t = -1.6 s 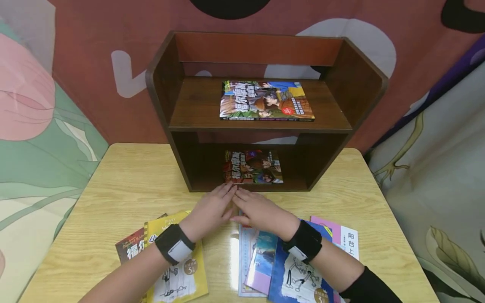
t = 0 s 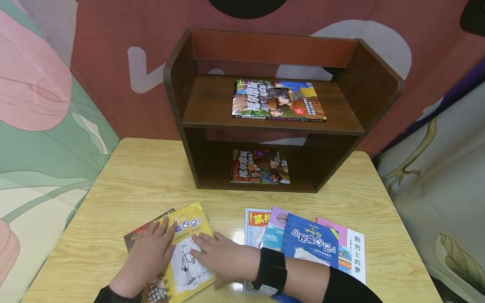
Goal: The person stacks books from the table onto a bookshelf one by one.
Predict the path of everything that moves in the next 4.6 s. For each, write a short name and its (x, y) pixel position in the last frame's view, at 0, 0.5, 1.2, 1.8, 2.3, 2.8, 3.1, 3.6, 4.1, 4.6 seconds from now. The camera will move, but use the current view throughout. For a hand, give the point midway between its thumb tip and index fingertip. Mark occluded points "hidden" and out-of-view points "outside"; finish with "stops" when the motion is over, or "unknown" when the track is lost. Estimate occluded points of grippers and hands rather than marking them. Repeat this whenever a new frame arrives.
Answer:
yellow Wimpy Kid book: (186, 252) (200, 245) (200, 241) (192, 239) (193, 236) (193, 235) (193, 233) (195, 229) (198, 227) (199, 227)
left hand: (178, 237) (185, 245) (185, 248) (175, 249) (183, 245) (186, 246) (189, 245) (194, 241) (186, 238) (184, 235)
right hand: (201, 273) (211, 260) (200, 265) (200, 264) (202, 258) (202, 258) (205, 250) (217, 232) (221, 229) (224, 226)

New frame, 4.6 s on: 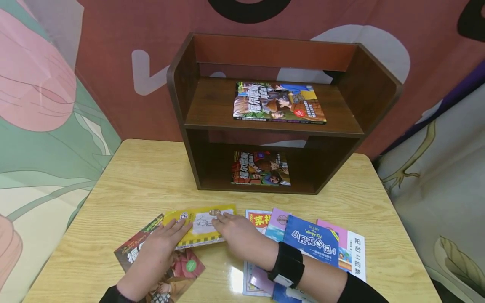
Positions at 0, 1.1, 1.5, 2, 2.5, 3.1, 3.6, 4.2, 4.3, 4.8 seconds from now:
yellow Wimpy Kid book: (200, 227) (231, 202) (245, 194) (260, 180) (265, 176) (263, 163) (261, 159) (261, 159) (261, 159) (260, 163)
left hand: (185, 235) (217, 210) (231, 204) (247, 190) (254, 182) (253, 167) (249, 162) (250, 163) (250, 164) (256, 173)
right hand: (224, 227) (255, 208) (273, 201) (281, 191) (286, 182) (283, 167) (278, 162) (278, 162) (278, 163) (272, 172)

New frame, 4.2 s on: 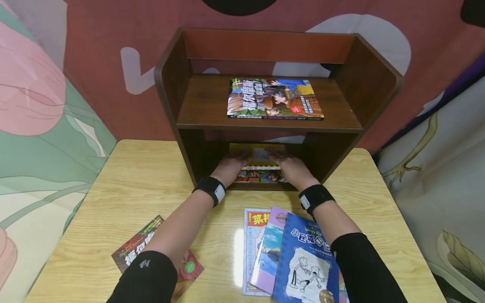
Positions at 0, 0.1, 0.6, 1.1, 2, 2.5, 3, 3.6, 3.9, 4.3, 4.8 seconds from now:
left hand: (247, 161) (247, 162) (254, 171) (254, 174) (253, 175) (254, 175) (254, 174) (252, 187) (241, 200) (202, 212) (172, 232)
right hand: (276, 159) (276, 160) (270, 170) (270, 173) (270, 174) (269, 173) (270, 173) (263, 183) (251, 198) (231, 224) (210, 256)

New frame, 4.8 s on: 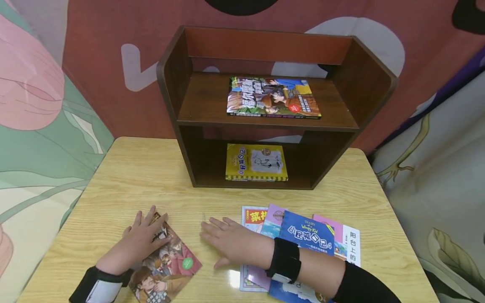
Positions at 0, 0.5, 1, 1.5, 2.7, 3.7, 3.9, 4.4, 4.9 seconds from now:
brown-pink comic book with green sticker: (157, 262) (157, 262) (167, 259) (188, 250) (197, 247) (197, 241) (198, 239) stops
left hand: (170, 229) (166, 232) (164, 230) (170, 231) (176, 231) (194, 254) (195, 252) (192, 249) (184, 249)
right hand: (208, 252) (193, 286) (197, 277) (211, 254) (223, 254) (222, 252) (221, 254) (217, 248) (218, 235)

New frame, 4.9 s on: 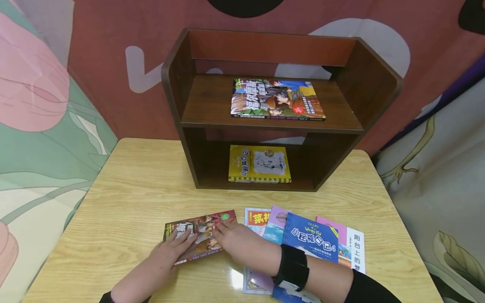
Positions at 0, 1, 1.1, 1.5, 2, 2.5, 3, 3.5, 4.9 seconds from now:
brown-pink comic book with green sticker: (202, 238) (221, 213) (225, 209) (248, 191) (260, 179) (260, 180) (260, 180) (259, 180) (260, 164)
left hand: (187, 250) (209, 219) (214, 214) (236, 196) (253, 183) (252, 186) (259, 193) (259, 190) (257, 172)
right hand: (221, 237) (245, 214) (249, 211) (268, 194) (280, 184) (277, 190) (274, 193) (274, 191) (270, 172)

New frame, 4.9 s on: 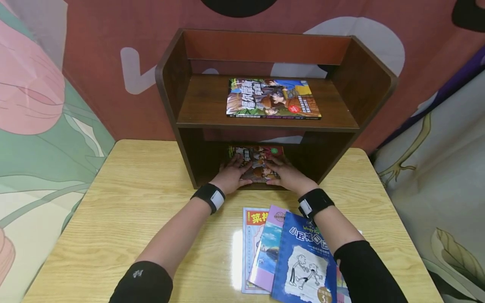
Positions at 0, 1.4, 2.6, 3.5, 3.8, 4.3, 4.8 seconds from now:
left hand: (254, 172) (254, 171) (236, 152) (256, 177) (272, 202) (283, 228) (283, 232)
right hand: (268, 172) (268, 171) (282, 153) (282, 183) (286, 205) (289, 252) (289, 256)

